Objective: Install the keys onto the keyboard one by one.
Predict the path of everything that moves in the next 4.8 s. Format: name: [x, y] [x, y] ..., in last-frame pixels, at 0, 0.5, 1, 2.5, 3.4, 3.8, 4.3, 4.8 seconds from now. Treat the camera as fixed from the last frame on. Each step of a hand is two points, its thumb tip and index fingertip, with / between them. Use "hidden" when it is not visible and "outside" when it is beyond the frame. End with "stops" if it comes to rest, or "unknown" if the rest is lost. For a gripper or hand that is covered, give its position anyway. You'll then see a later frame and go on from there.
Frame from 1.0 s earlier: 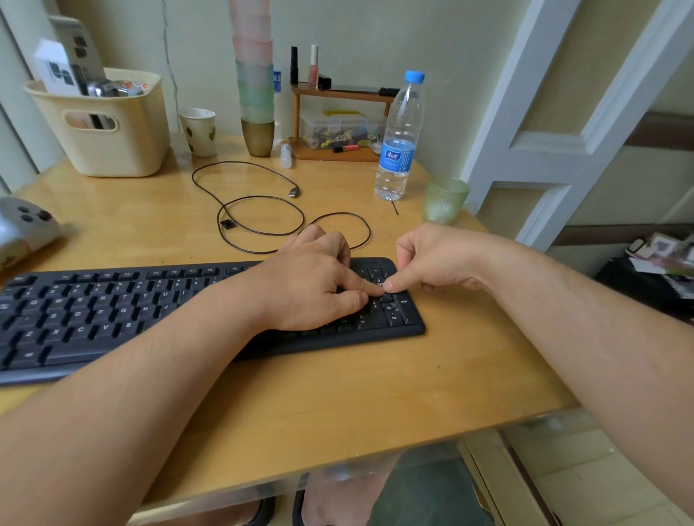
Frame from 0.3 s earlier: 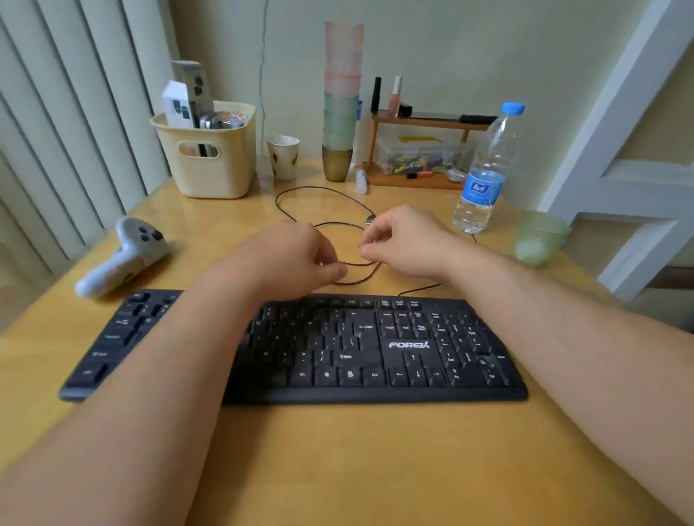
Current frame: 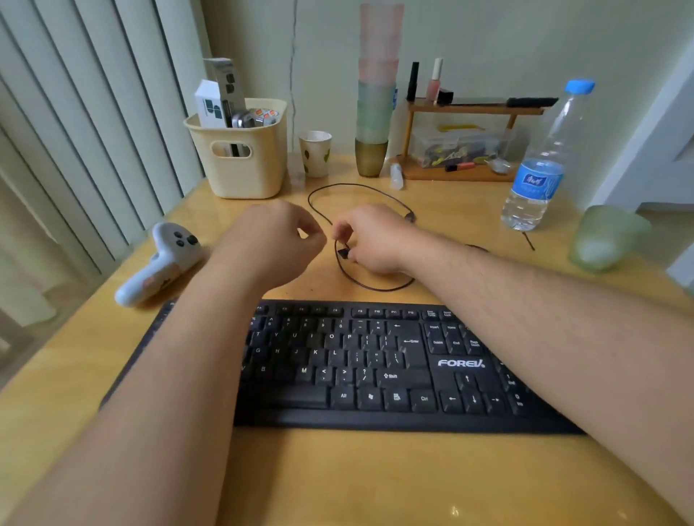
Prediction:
small black keycap: [344, 253] [428, 282] [502, 289] [525, 310] [580, 407] [578, 407] [578, 407] [588, 414]
left hand: [321, 231]/[322, 237] [411, 276]/[413, 268] [473, 297]/[479, 269] [493, 337]/[501, 322] [526, 391]/[554, 381] [527, 391]/[554, 382] [530, 391]/[557, 377] [530, 396]/[566, 382]
right hand: [354, 248]/[332, 239] [425, 285]/[407, 262] [472, 288]/[464, 265] [494, 298]/[495, 297] [546, 376]/[545, 377] [542, 372]/[547, 376] [543, 376]/[554, 372] [545, 373]/[556, 366]

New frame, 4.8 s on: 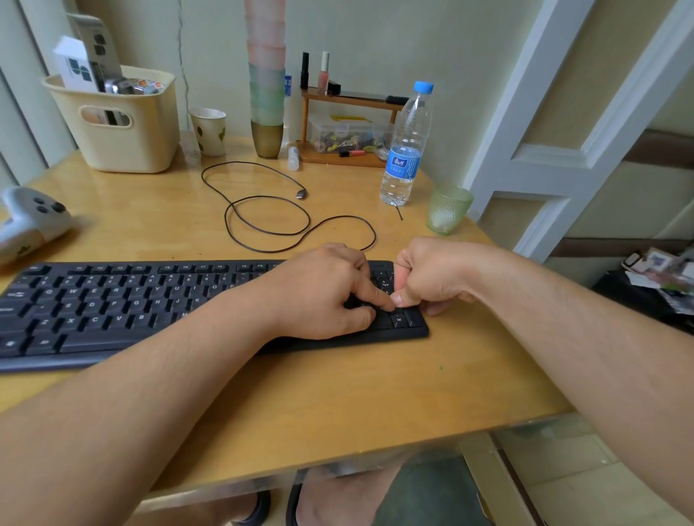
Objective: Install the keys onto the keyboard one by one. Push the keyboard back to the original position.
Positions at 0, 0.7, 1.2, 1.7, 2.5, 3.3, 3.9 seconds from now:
black wired keyboard: [198, 307] [198, 307] [198, 307] [198, 307] [198, 307] [248, 304] [279, 256]
left hand: [373, 313]/[400, 302] [358, 288]/[374, 283] [361, 304]/[369, 298] [285, 292]/[298, 272] [132, 317]/[149, 272] [59, 373]/[38, 289] [167, 282]/[132, 232]
right hand: [393, 302]/[399, 295] [393, 295]/[407, 290] [376, 334]/[366, 309] [337, 326]/[347, 273] [121, 401]/[159, 302] [390, 349]/[408, 268] [382, 277]/[402, 233]

